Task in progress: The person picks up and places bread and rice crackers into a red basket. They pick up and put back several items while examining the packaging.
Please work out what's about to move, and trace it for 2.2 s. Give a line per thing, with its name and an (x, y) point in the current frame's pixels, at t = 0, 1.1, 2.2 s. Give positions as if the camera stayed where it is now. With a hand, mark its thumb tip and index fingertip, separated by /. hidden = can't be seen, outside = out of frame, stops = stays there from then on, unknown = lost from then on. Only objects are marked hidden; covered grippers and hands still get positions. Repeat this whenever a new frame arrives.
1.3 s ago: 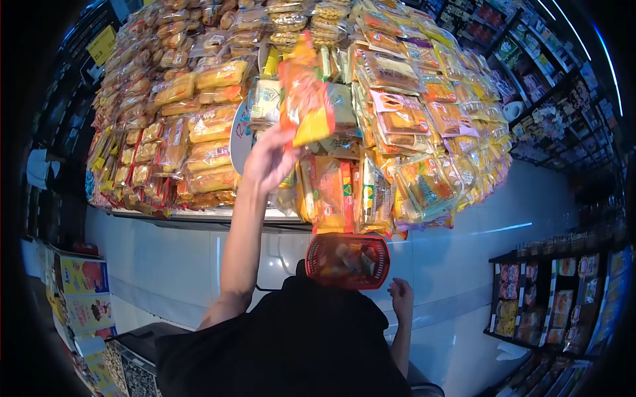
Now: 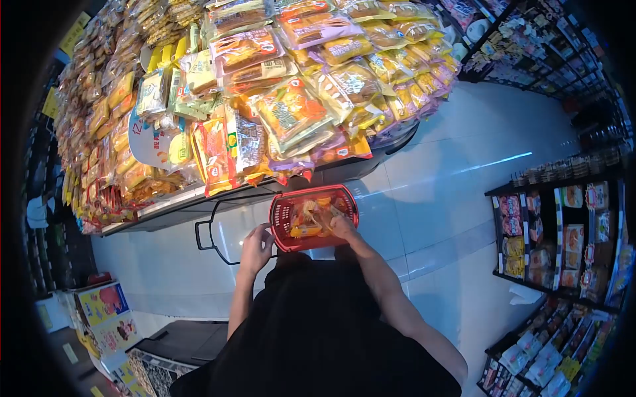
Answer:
orange and yellow snack packet: (318, 215) (269, 225) hidden
left hand: (272, 238)/(270, 226) (293, 225)/(296, 214) (268, 217)/(265, 197)
right hand: (333, 223)/(331, 222) (326, 211)/(320, 215) (276, 212)/(272, 207)

